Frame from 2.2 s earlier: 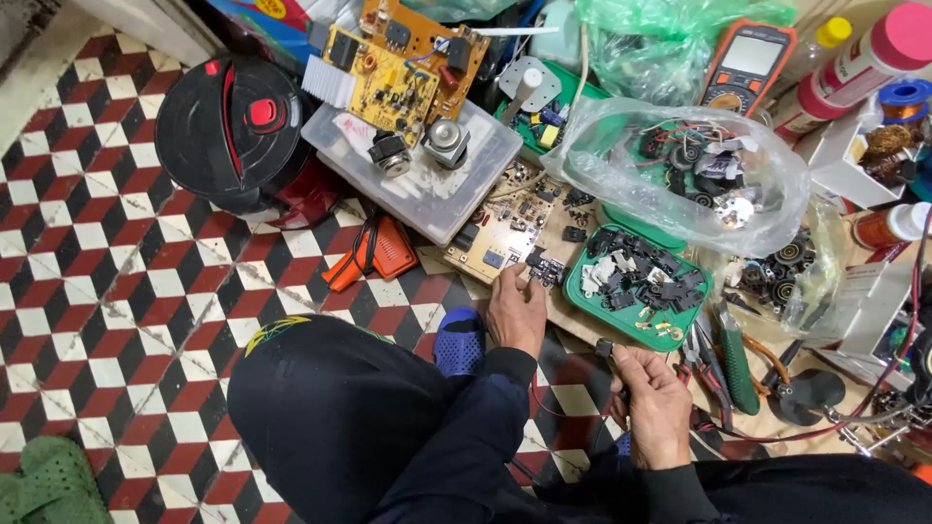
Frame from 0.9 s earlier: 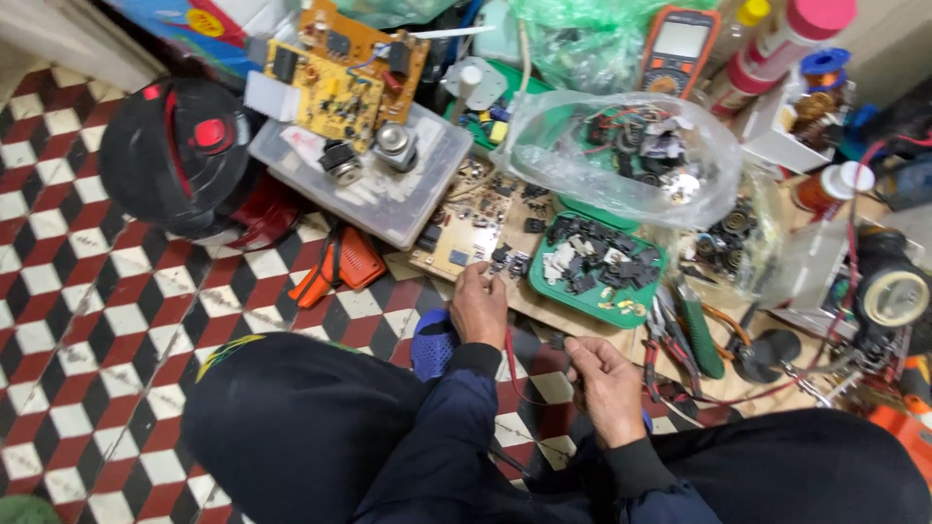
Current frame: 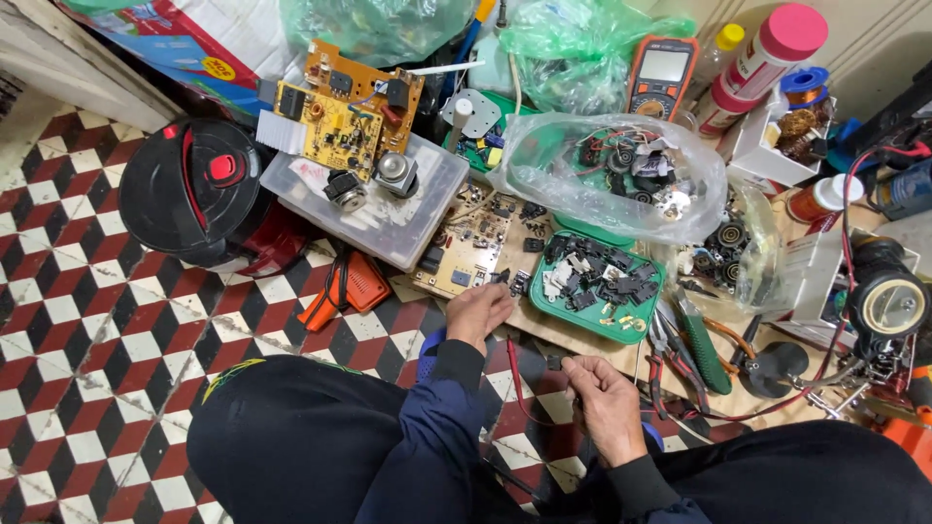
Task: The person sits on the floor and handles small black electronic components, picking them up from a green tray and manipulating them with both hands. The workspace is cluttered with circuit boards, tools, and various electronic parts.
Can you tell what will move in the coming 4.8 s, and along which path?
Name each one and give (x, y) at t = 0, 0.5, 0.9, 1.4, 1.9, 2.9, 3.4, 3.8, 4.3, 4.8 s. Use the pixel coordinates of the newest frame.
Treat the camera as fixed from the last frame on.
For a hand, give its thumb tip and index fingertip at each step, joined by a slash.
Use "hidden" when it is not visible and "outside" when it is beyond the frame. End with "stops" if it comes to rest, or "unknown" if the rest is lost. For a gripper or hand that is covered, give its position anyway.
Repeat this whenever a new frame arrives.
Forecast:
small black switch body with metal contacts: (501, 279) (530, 317) (559, 335) (563, 343) (562, 345) (563, 351) (564, 352) (565, 357) stops
small black plastic switch cover: (555, 362) (574, 348) (564, 352) (561, 354) (567, 344) (567, 350) (568, 351) (569, 356) (577, 360) (574, 362)
left hand: (500, 290)/(500, 287) (522, 336)/(520, 312) (544, 355)/(548, 329) (545, 353)/(553, 329) (562, 370)/(561, 336) (565, 373)/(564, 343) (564, 375)/(561, 343) (577, 376)/(564, 342) (582, 385)/(574, 348) (573, 376)/(570, 350)
right hand: (572, 366)/(566, 371) (596, 354)/(587, 350) (587, 362)/(578, 355) (584, 362)/(575, 359) (581, 365)/(574, 360) (585, 368)/(583, 356) (591, 364)/(581, 345) stops

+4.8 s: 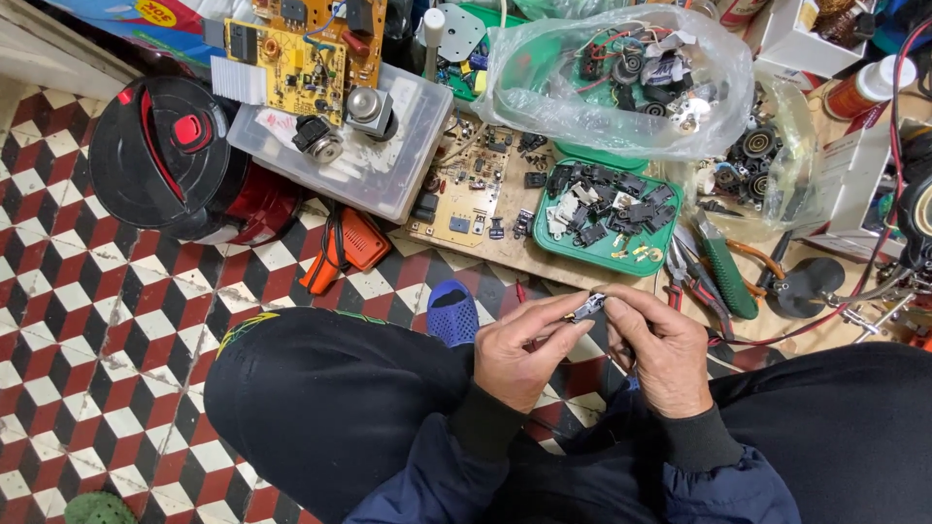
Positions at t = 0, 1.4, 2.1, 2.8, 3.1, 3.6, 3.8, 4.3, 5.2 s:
small black plastic switch cover: (591, 309) (582, 300) (580, 301) (573, 309) stops
left hand: (590, 325)/(585, 297) (587, 318)/(574, 282) (560, 299)/(564, 288) (558, 296)/(561, 304) (558, 295)/(557, 307) (558, 302)/(562, 304) stops
right hand: (617, 305)/(607, 288) (607, 303)/(606, 290) (614, 290)/(596, 303) (590, 294)/(590, 322) (585, 300)/(583, 320) (586, 292)/(583, 315) stops

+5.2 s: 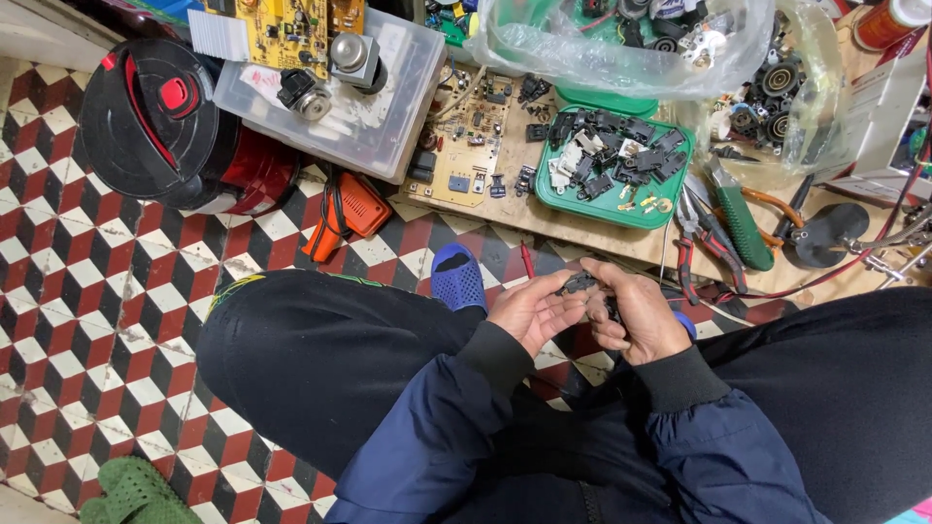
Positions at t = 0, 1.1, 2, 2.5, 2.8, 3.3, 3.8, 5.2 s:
small black switch body with metal contacts: (578, 282) (576, 257) (563, 250) (564, 250) (566, 250) (570, 255) (548, 260) (538, 254)
small black plastic switch cover: (580, 282) (578, 256) (565, 249) (565, 250) (567, 250) (571, 255) stops
left hand: (563, 275)/(569, 276) (562, 265)/(562, 248) (551, 258)/(560, 239) (551, 256)/(560, 241) (551, 256)/(560, 240) (555, 270)/(561, 249) (526, 259)/(539, 242) (524, 260)/(518, 232)
right hand: (590, 259)/(581, 281) (605, 243)/(589, 269) (582, 253)/(576, 256) (581, 255)/(577, 258) (579, 256)/(575, 255) (589, 264)/(581, 266) (592, 265)/(583, 266) (599, 261)/(588, 256)

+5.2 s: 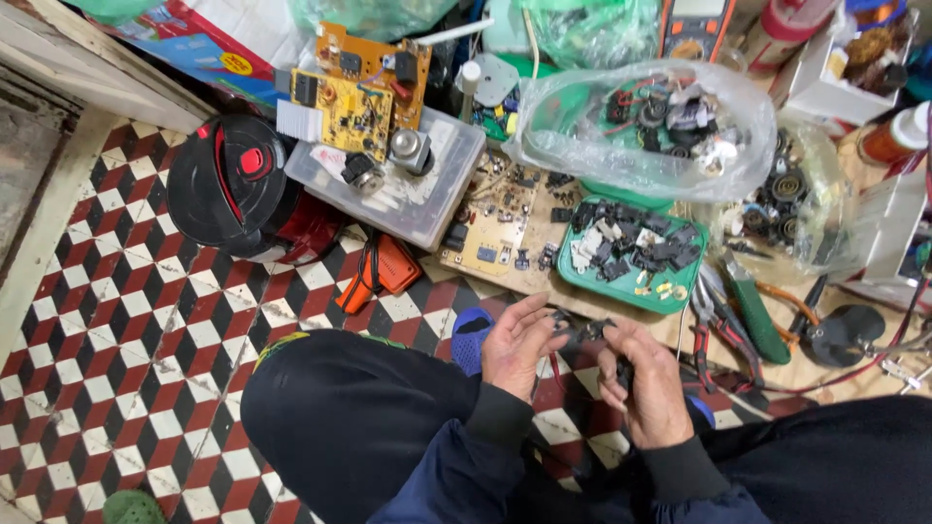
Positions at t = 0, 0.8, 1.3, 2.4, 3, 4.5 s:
small black switch body with metal contacts: (561, 322) (557, 325) (533, 301) (595, 335) (590, 330) (586, 326)
small black plastic switch cover: (593, 330) (535, 236) stops
small black plastic switch cover: hidden (570, 318) (574, 332) (603, 335) (594, 329) (592, 322)
left hand: (547, 326)/(543, 298) (542, 312)/(547, 301) (523, 315)/(522, 300) (591, 344)/(600, 313) (579, 334)/(580, 314) (594, 342)/(585, 311)
right hand: (619, 335)/(609, 328) (582, 327)/(567, 319) (595, 329)/(574, 314) (621, 321)/(613, 334) (614, 329)/(615, 324) (603, 331)/(611, 307)

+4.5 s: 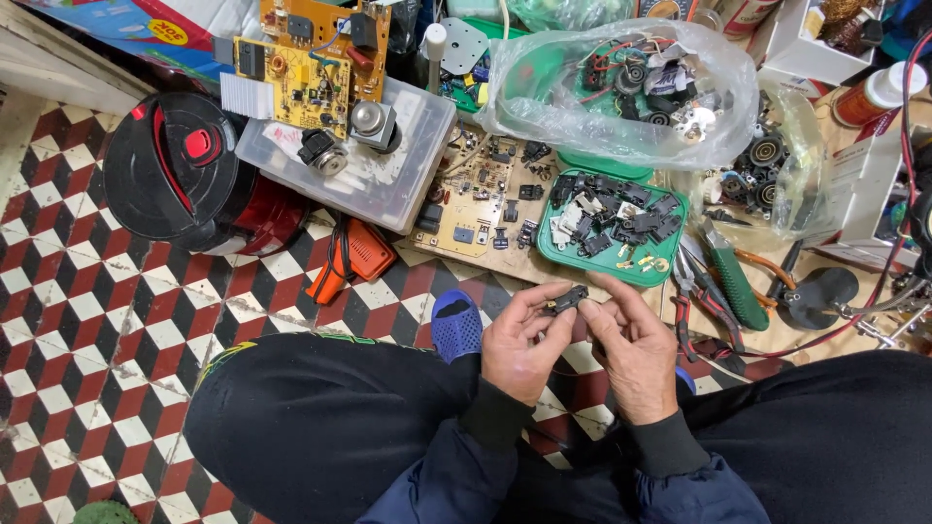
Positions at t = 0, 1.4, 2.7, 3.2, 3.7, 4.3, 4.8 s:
small black switch body with metal contacts: (568, 300) (573, 302) (564, 302) (564, 302) (568, 299) (550, 295) (528, 281)
small black plastic switch cover: (574, 295) (577, 299) (566, 301) (567, 301) (571, 299) (555, 292) (533, 279)
left hand: (577, 316)/(567, 284) (570, 313)/(568, 287) (548, 296)/(556, 303) (550, 295)/(557, 305) (558, 308)/(552, 295) (560, 311)/(550, 292) (515, 290)/(521, 276)
right hand: (585, 305)/(592, 279) (597, 304)/(595, 292) (590, 293)/(575, 294) (589, 294)/(575, 297) (585, 298)/(576, 302) (580, 293)/(571, 303) (543, 279)/(537, 283)

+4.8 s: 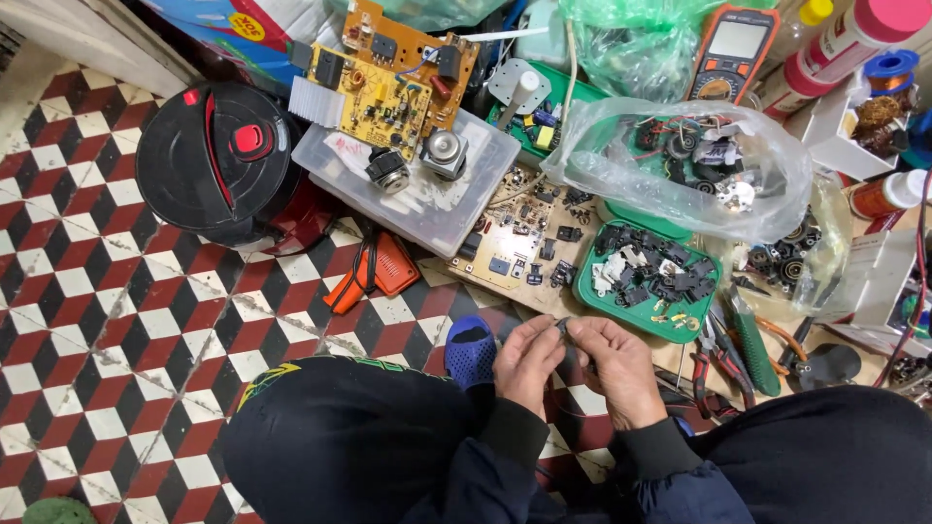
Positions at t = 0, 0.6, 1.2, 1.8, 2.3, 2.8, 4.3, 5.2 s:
small black switch body with metal contacts: (562, 327) (522, 311) (556, 315) (614, 333) (628, 340) (628, 332) (646, 354) (668, 371)
small black plastic switch cover: (566, 326) (556, 270) (541, 254) stops
small black plastic switch cover: hidden hidden (608, 338) (656, 353) (651, 357) (644, 357) (649, 354) (672, 372)
left hand: (549, 336)/(551, 320) (506, 311)/(510, 309) (536, 319)/(543, 309) (599, 347)/(598, 327) (617, 351)/(611, 332) (617, 344)/(607, 326) (655, 380)/(639, 341) (685, 393)/(673, 368)
right hand: (580, 329)/(572, 331) (555, 274)/(564, 273) (626, 341)/(623, 313) (687, 358)/(676, 332) (674, 366)/(678, 342) (647, 371)/(659, 335) (663, 364)/(671, 347) (678, 375)/(673, 347)

